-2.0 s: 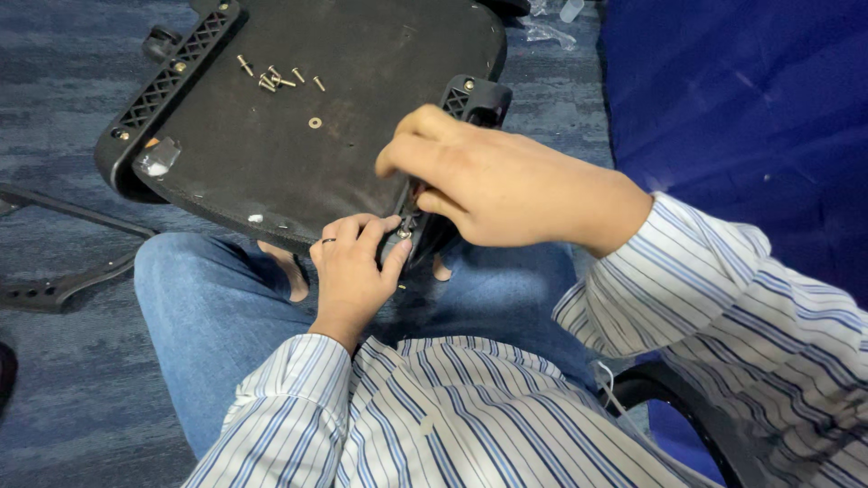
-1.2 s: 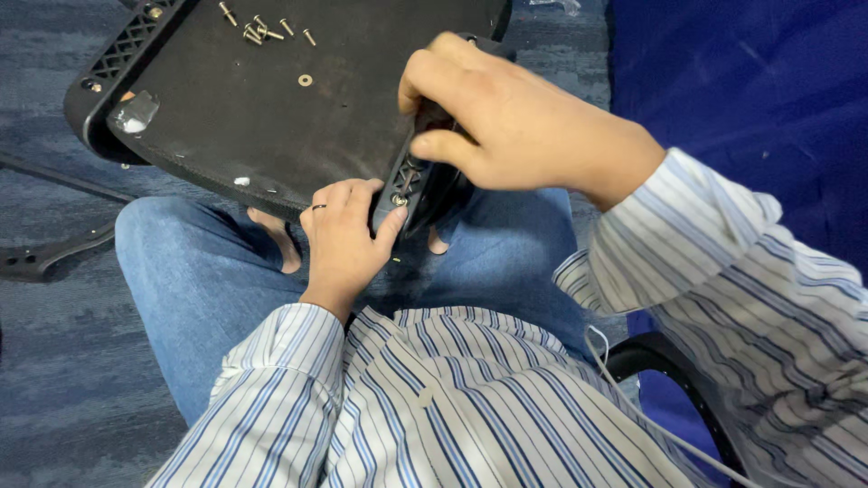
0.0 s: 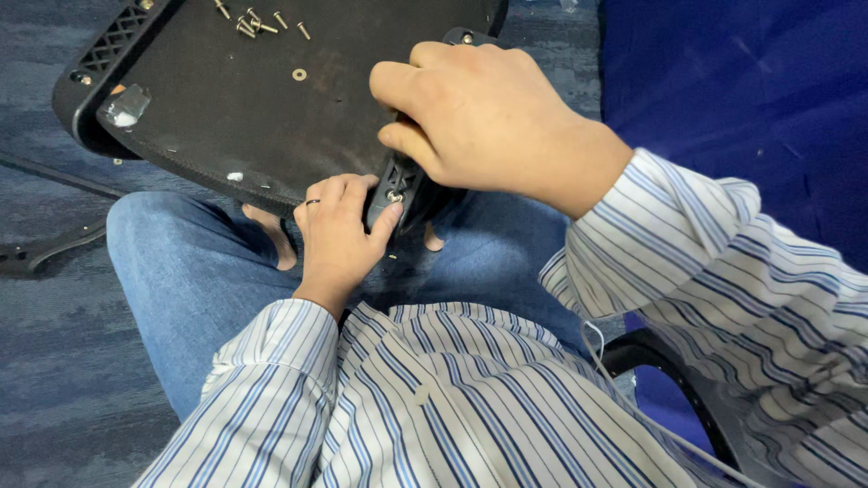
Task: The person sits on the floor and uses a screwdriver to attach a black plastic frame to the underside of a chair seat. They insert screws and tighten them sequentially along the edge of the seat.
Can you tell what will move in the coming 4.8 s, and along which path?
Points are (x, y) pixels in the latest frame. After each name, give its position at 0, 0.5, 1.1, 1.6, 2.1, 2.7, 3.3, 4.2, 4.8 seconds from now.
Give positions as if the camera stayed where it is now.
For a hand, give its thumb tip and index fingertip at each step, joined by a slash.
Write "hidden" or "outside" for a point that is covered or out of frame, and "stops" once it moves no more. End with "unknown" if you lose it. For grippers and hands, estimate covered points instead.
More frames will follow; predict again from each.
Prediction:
red and black screwdriver: (403, 146) (399, 156) (401, 158) (400, 149) (404, 139) (404, 138) (403, 131) (398, 166) (398, 165)
left hand: (397, 212)/(375, 183) (410, 234)/(375, 175) (408, 232)/(376, 176) (406, 232)/(374, 177) (407, 230)/(376, 176) (404, 229)/(372, 177) (404, 233)/(375, 180) stops
right hand: (392, 130)/(408, 102) (384, 127)/(421, 107) (388, 133)/(433, 105) (387, 130)/(408, 95) (400, 159)/(408, 133) (402, 146)/(410, 109) (405, 145)/(413, 111) (392, 153)/(407, 100) (400, 158)/(409, 105)

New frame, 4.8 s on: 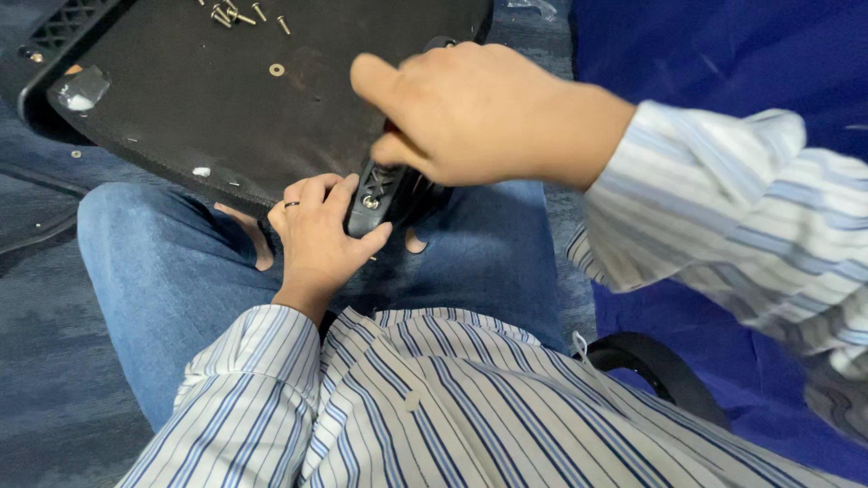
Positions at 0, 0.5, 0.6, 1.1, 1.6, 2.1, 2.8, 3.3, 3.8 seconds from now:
red and black screwdriver: (387, 157) (372, 166) (372, 173) (377, 140) (360, 149) (468, 18) (493, 66) (449, 91) (441, 89)
black chair seat with armrests: (282, 57) (282, 57) (282, 57) (282, 57) (282, 57) (282, 57) (263, 70) stops
left hand: (387, 234)/(357, 183) (382, 235)/(355, 182) (383, 235)/(355, 182) (379, 234)/(353, 180) (371, 232)/(347, 184) (377, 224)/(342, 169) (376, 195)/(359, 126) (375, 205)/(358, 130) (374, 204)/(358, 131)
right hand: (389, 150)/(398, 98) (368, 157)/(376, 120) (358, 144)/(386, 117) (380, 147)/(388, 113) (357, 164)/(360, 109) outside/(514, 24) (510, 47)/(524, 40) (454, 85)/(473, 60) (440, 90)/(457, 62)

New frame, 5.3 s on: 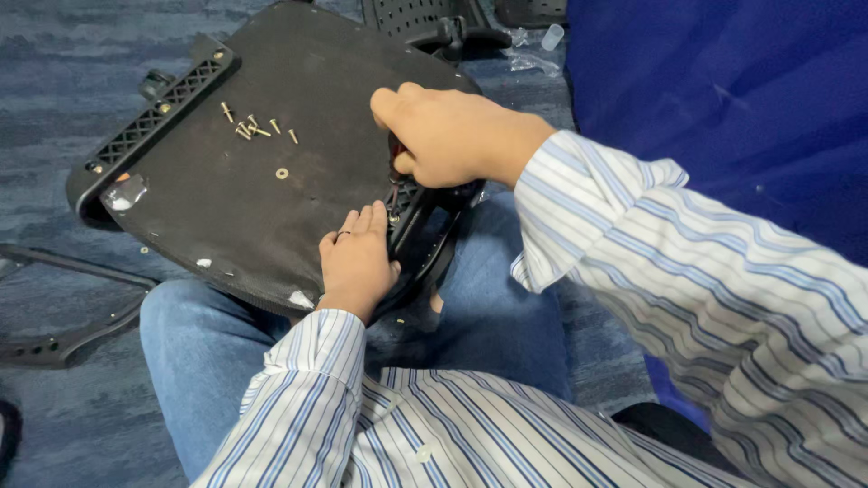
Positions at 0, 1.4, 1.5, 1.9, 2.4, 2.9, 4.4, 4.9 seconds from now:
red and black screwdriver: (397, 156) (397, 179) (405, 173) stops
right hand: (398, 164)/(392, 132) (383, 168)/(388, 140) (391, 154)/(405, 128) (392, 162)/(398, 137) (397, 168)/(405, 142) (406, 178)/(396, 143) (424, 187)/(410, 142) (411, 189)/(416, 152)

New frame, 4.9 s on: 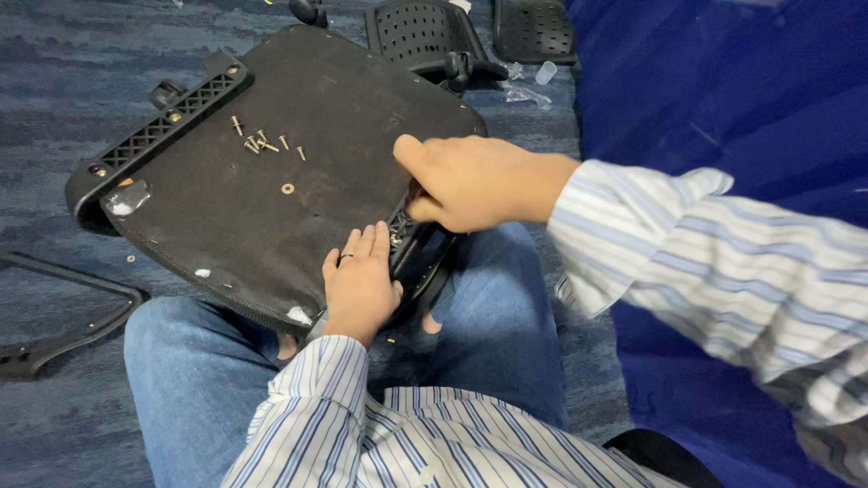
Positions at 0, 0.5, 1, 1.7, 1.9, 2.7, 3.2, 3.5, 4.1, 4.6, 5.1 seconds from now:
red and black screwdriver: (414, 197) (417, 206) (406, 204) (408, 216) (409, 209) (415, 219) (409, 218) (397, 227) stops
left hand: (394, 287)/(379, 222) (395, 287)/(377, 224) (394, 286)/(378, 223) (393, 289)/(377, 227) (392, 289)/(378, 225) (382, 296)/(364, 227) stops
right hand: (417, 207)/(423, 171) (411, 193)/(438, 185) (424, 206)/(399, 167) (404, 208)/(417, 181) (403, 195)/(422, 170) (416, 220)/(440, 200) (411, 217)/(425, 184) (393, 214)/(408, 185) (393, 223)/(409, 192) (428, 223)/(399, 192) (408, 228)/(422, 203)

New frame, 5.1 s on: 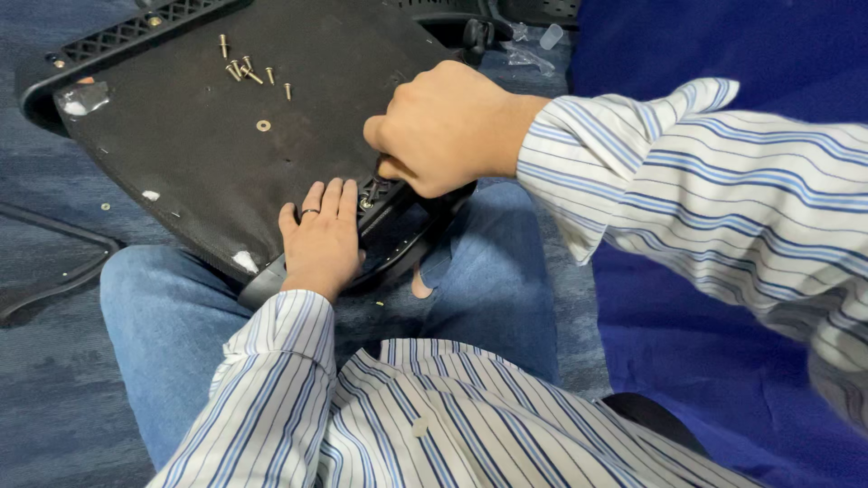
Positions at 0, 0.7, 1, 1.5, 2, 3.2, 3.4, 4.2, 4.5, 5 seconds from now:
red and black screwdriver: (384, 165) (381, 162) (379, 162) (380, 150) (468, 105) (414, 132) (401, 124) stops
black chair seat with armrests: (271, 118) (271, 118) (271, 118) (267, 98) (248, 92) (258, 83) stops
left hand: (359, 253)/(349, 182) (357, 254)/(346, 180) (355, 253)/(346, 182) (327, 233)/(329, 173) (263, 245)/(256, 175) (338, 233)/(357, 168) stops
right hand: (391, 168)/(409, 143) (403, 173)/(403, 144) (393, 168)/(403, 149) (393, 163)/(393, 136) (475, 114)/(477, 78) (424, 144)/(425, 106) (428, 132)/(400, 95) (401, 136)/(391, 100) (395, 123)/(408, 88) (397, 114)/(412, 93)

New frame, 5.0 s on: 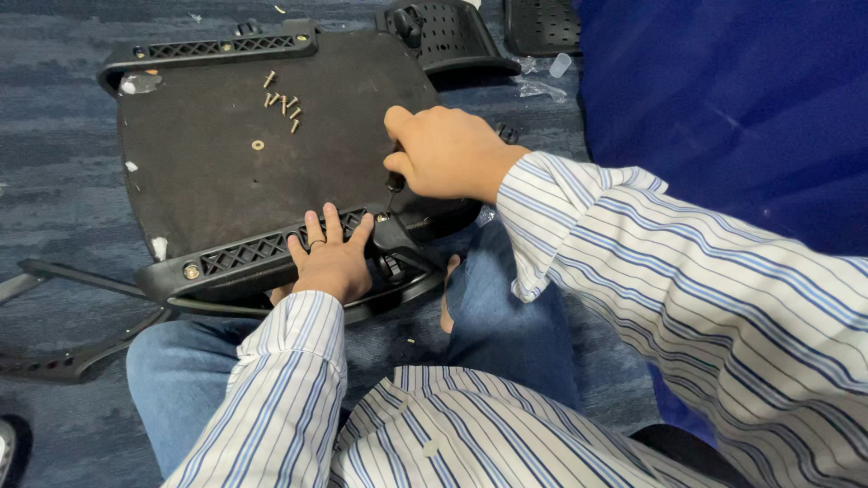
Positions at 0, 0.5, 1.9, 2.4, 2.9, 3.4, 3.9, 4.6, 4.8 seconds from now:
red and black screwdriver: (396, 174) (404, 178) (394, 181) (400, 179) (397, 189) (392, 184) (391, 186) (385, 188) (384, 180)
left hand: (349, 277)/(367, 213) (346, 280)/(367, 216) (344, 285)/(366, 220) (391, 229)/(371, 205) (405, 197)/(389, 184) (403, 194)/(390, 177) (404, 192)/(387, 166) (397, 193)/(385, 180) (401, 194)/(385, 182)
right hand: (395, 164)/(408, 144) (408, 175)/(424, 154) (394, 185)/(411, 158) (411, 184)/(409, 148) (384, 166)/(404, 149) (373, 159)/(402, 143) (374, 166)/(403, 142) (372, 174)/(390, 151) (399, 191)/(398, 153)

